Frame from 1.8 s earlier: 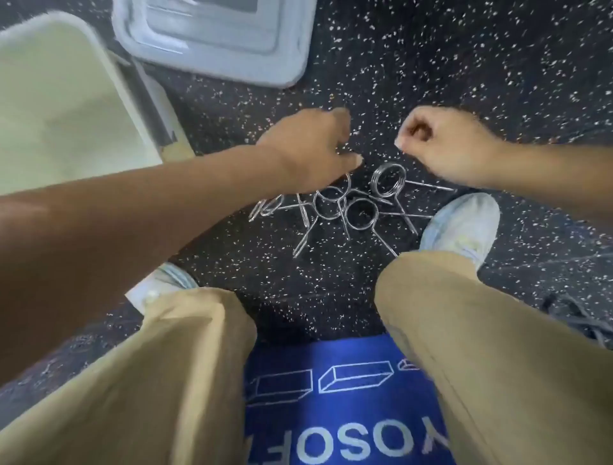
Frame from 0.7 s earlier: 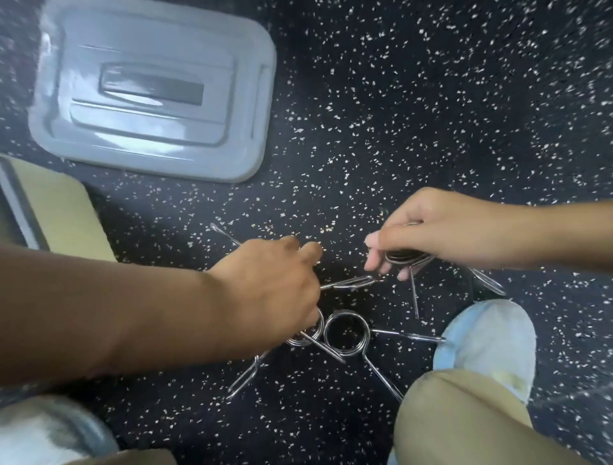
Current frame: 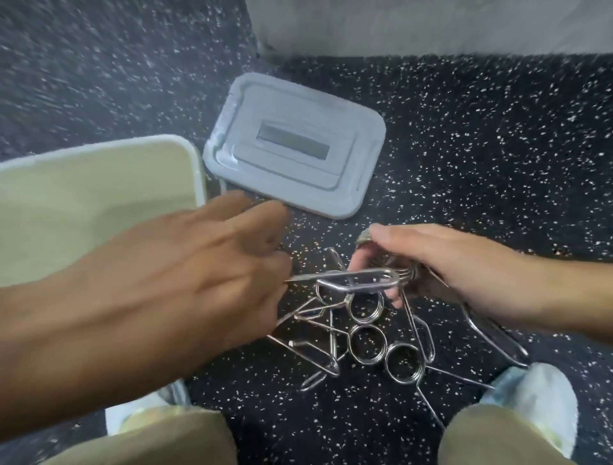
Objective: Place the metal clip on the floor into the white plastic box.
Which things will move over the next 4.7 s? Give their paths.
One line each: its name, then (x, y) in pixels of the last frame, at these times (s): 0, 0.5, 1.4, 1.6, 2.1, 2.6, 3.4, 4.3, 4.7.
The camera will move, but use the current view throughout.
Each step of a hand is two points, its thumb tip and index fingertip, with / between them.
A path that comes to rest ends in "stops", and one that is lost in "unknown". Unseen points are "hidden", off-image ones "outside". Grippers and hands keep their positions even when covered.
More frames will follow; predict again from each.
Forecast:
metal spring clip: (311, 279) (132, 266) (149, 246) (147, 250) (125, 237) stops
metal spring clip: (421, 292) (159, 284) (99, 239) (117, 245) (137, 247) (168, 249) (173, 229) stops
left hand: (284, 278)/(253, 291) (110, 267)/(84, 264) (116, 247)/(134, 215) (120, 242)/(129, 213) (95, 236)/(95, 226) outside/(17, 267) (109, 258)/(104, 273) (304, 280)/(300, 270) (322, 279)/(321, 281)
right hand: (361, 232)/(348, 283) (85, 221)/(136, 277) (10, 188)/(111, 233) (62, 206)/(135, 228) (102, 220)/(151, 232) (150, 222)/(181, 200) (207, 224)/(229, 192) (346, 295)/(354, 293) (358, 308)/(348, 282)

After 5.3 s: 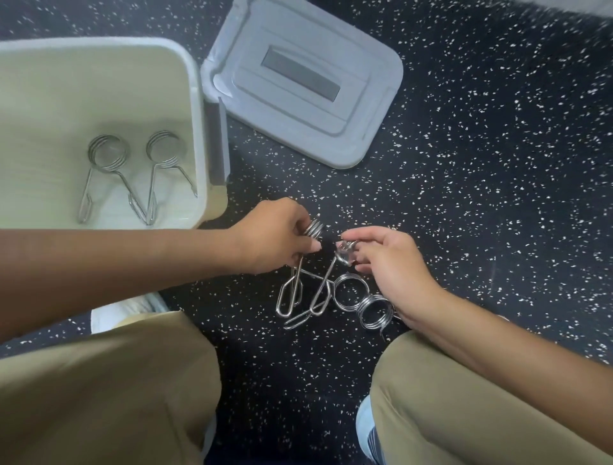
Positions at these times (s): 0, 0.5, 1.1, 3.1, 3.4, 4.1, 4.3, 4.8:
metal spring clip: (303, 249) (296, 274) (169, 226) (92, 165) (88, 169) stops
metal spring clip: (343, 261) (331, 251) (285, 208) hidden (161, 160) stops
left hand: (319, 242)/(300, 245) (327, 254)/(284, 264) (182, 206)/(133, 220) (73, 153)/(69, 161) (91, 159)/(70, 172) (85, 149)/(72, 183) (113, 153)/(75, 184) (274, 240)/(241, 250)
right hand: (364, 258)/(341, 241) (328, 253)/(331, 245) (290, 178)/(311, 158) unknown

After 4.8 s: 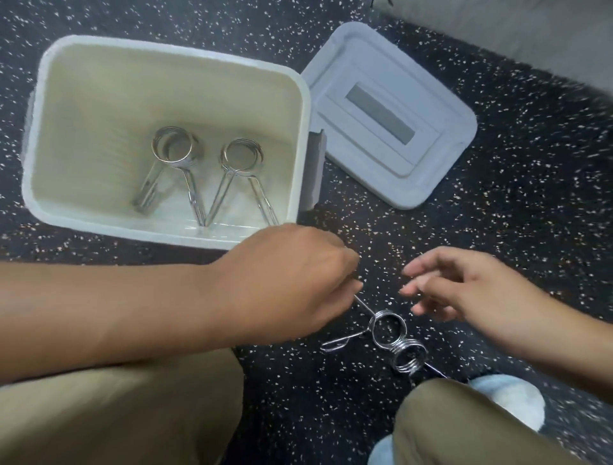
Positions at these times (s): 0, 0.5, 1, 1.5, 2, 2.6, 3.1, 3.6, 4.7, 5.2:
metal spring clip: (381, 328) (381, 328) (382, 330) (344, 294) (357, 308) (234, 185) (174, 142) (183, 151) (159, 134) (156, 117)
metal spring clip: (412, 359) (412, 359) (407, 359) (407, 318) (420, 282) (366, 233) (308, 234) (264, 183) (213, 165) (222, 157)
left hand: (366, 281)/(329, 283) (386, 315)/(375, 301) (382, 326)/(372, 314) (368, 296)/(354, 290) (393, 302)/(359, 297) (266, 184)/(238, 176) (183, 139)/(159, 142) (182, 141)/(166, 137) (164, 144)/(160, 138) (181, 145)/(169, 144)
right hand: (418, 286)/(404, 280) (417, 352)/(408, 336) (411, 346)/(412, 346) (407, 299)/(413, 312) (404, 253)/(401, 266) (359, 210)/(340, 211) (296, 210)/(293, 207) (238, 159)/(242, 143) (208, 159)/(210, 163) (211, 111)/(203, 103)

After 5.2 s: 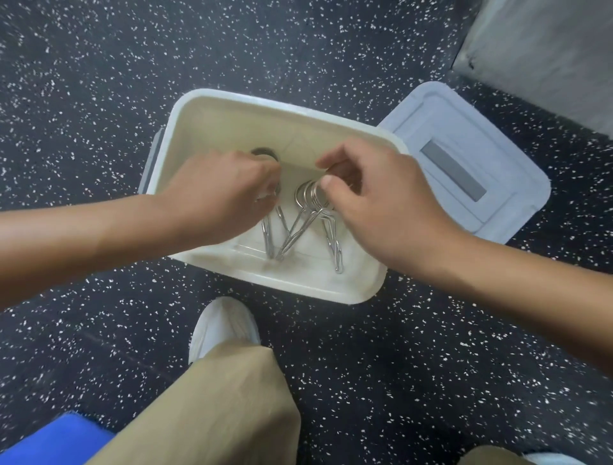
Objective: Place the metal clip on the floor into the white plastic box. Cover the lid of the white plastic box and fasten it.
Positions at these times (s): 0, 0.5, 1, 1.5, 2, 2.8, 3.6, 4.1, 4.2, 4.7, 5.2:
metal spring clip: (321, 209) (348, 212) (349, 211) (325, 207) (316, 229) (316, 229) hidden hidden hidden hidden hidden
gray plastic box lid: (455, 170) (455, 170) (456, 171) (486, 167) (484, 134) (344, 148) (274, 187) (273, 193) stops
left hand: (278, 191)/(266, 187) (326, 212)/(308, 210) (320, 213)/(299, 213) (294, 213)/(272, 219) (306, 233)/(272, 231) (273, 229)/(237, 238) (206, 193)/(150, 223) (193, 171)/(162, 126) (195, 166)/(147, 110) (202, 162)/(150, 150) (305, 197)/(290, 121)
right hand: (327, 172)/(315, 162) (432, 156)/(432, 147) (451, 163)/(470, 153) (480, 161)/(508, 148) (492, 125)/(523, 116) (347, 146)/(371, 126) (254, 180)/(273, 155) (344, 160)/(368, 108) (368, 172)/(419, 124) (372, 209)/(396, 246) (370, 208)/(403, 234)

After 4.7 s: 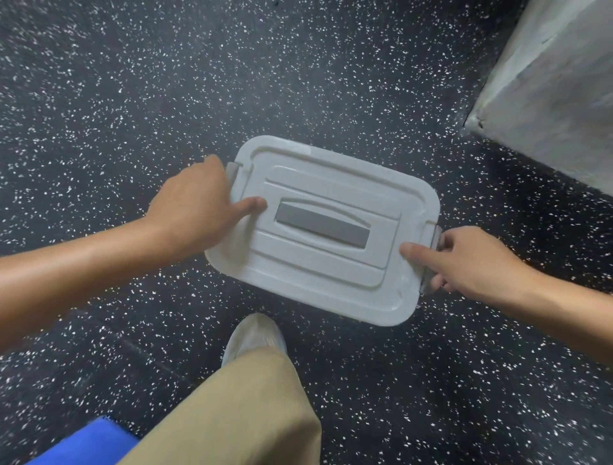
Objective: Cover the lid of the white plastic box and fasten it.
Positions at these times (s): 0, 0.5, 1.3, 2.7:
left hand: (265, 197)/(221, 185) (355, 232)/(345, 171) (459, 296)/(437, 271) (543, 350)/(490, 322)
right hand: (404, 244)/(423, 276) (403, 243)/(429, 266) (474, 288)/(476, 306) outside

